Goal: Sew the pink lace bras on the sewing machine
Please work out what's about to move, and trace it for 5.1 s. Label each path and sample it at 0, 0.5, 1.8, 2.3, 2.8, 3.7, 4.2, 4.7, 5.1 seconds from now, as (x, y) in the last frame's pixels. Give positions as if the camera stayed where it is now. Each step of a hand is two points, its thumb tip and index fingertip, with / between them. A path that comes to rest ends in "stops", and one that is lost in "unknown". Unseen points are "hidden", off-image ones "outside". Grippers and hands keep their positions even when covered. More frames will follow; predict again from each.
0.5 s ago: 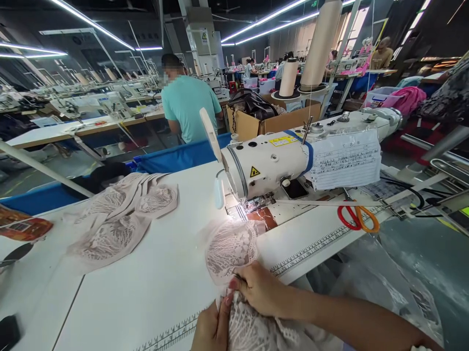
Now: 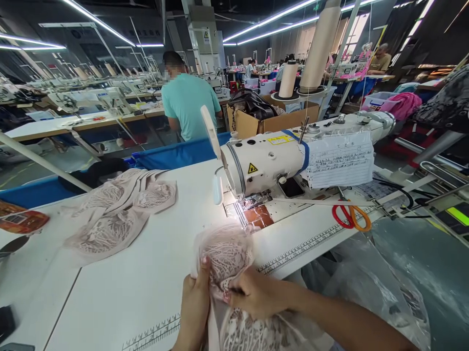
pink lace bra: (229, 288) (222, 291) (267, 249) (269, 254) (268, 253) (270, 252) (262, 245) (255, 247) (256, 239)
small black thread snips: (236, 291) (241, 286) (258, 213) (255, 224) (253, 226) (257, 222) (250, 219) (265, 237) (262, 226)
right hand: (224, 298)/(245, 299) (225, 291)/(243, 299) (253, 214)/(256, 217) (256, 217)/(251, 219) (254, 219)/(246, 215) (258, 219)/(250, 216) (256, 214)/(249, 217) (259, 232)/(265, 236) (270, 225)/(253, 216)

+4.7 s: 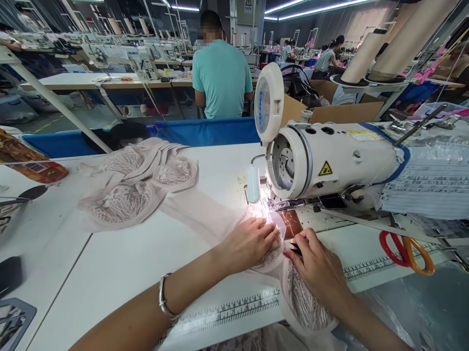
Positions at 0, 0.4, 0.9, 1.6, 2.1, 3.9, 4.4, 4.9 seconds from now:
pink lace bra: (282, 258) (283, 249) (281, 243) (281, 236) (282, 236) (276, 226) (269, 221) (274, 218)
small black thread snips: (295, 250) (291, 235) (288, 230) (289, 225) (302, 231) hidden (294, 220) (292, 211)
left hand: (274, 245)/(274, 240) (276, 240)/(277, 234) (275, 241)/(272, 232) (276, 239)/(271, 226) (279, 242)/(273, 227) (260, 220)/(267, 221) (258, 214)/(267, 215) (281, 241)/(273, 224)
right hand: (290, 242)/(293, 247) (300, 236)/(280, 220) (296, 229)/(274, 216) (295, 221)/(275, 220) (303, 227)/(292, 221) unknown

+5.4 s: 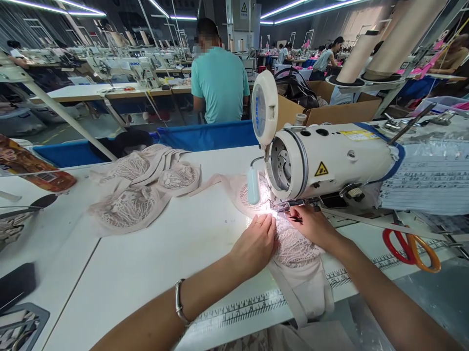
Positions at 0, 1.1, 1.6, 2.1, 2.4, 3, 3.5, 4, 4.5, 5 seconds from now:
pink lace bra: (278, 223) (277, 227) (271, 228) (278, 234) (271, 236) (263, 237) (259, 231) (256, 223) (251, 215) (249, 212)
small black thread snips: (295, 218) (292, 227) (291, 228) (297, 230) stops
left hand: (278, 239)/(276, 219) (264, 229)/(272, 217) (257, 219)/(269, 212) (275, 237)/(282, 231) (274, 229)/(280, 226) (267, 224)/(272, 226) (266, 225)/(271, 224) (266, 223)/(272, 222) (266, 226)/(271, 230) (269, 229)/(277, 223)
right hand: (293, 217)/(287, 216) (302, 225)/(276, 216) (300, 224)/(277, 216) (300, 223)/(283, 225) stops

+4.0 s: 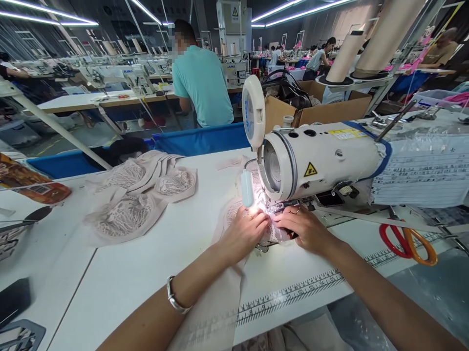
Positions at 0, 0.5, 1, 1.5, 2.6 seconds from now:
pink lace bra: (251, 226) (244, 218) (242, 216) (239, 211) (235, 192)
pink lace bra: (141, 205) (141, 205) (141, 205) (141, 205) (41, 281)
left hand: (263, 224)/(269, 224) (263, 228)/(269, 232) (267, 230)/(274, 224) (261, 222)/(269, 218) (78, 261)/(106, 254)

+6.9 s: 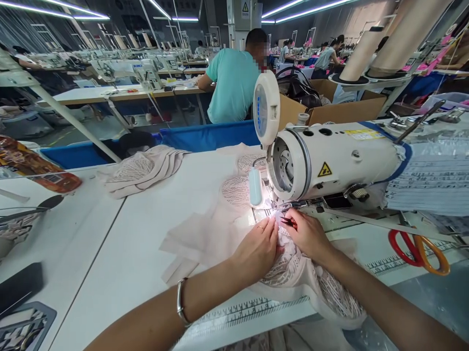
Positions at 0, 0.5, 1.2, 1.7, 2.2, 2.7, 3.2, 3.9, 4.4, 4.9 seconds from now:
pink lace bra: (300, 270) (300, 271) (300, 271) (302, 271) (303, 272) (296, 262) (289, 262) (284, 250) (283, 246) (285, 241)
small black thread snips: (289, 222) (282, 229) (281, 228) (282, 229) (287, 230) (281, 225) (301, 249) (292, 233) (294, 231) (300, 235)
left hand: (284, 246)/(280, 225) (283, 246)/(277, 238) (284, 247)/(277, 222) (285, 245)/(276, 216) (278, 245)/(281, 234) (267, 235)/(279, 234) (279, 247)/(280, 240) (282, 247)/(276, 237) (284, 251)/(277, 227) (283, 247)/(278, 224)
right hand: (285, 221)/(285, 224) (287, 223)/(279, 225) (290, 226)/(275, 213) (293, 226)/(274, 215) (294, 226)/(279, 221) (288, 221)/(278, 222) (298, 244)/(300, 248) (298, 233)/(277, 216) (296, 228)/(277, 218) unknown

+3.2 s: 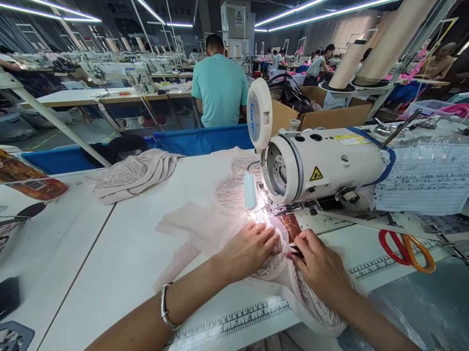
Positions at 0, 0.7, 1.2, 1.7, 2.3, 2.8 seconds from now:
pink lace bra: (284, 265) (279, 253) (279, 250) (280, 245) stops
small black thread snips: (296, 252) (287, 236) (289, 234) (295, 238) (302, 243) (298, 240)
left hand: (275, 251)/(275, 244) (277, 251)/(271, 240) (279, 255)/(272, 231) (278, 251)/(273, 227) (282, 253)/(275, 230) (281, 251)/(274, 231)
right hand: (293, 247)/(295, 251) (293, 236)/(272, 219) (291, 231)/(272, 222) unknown

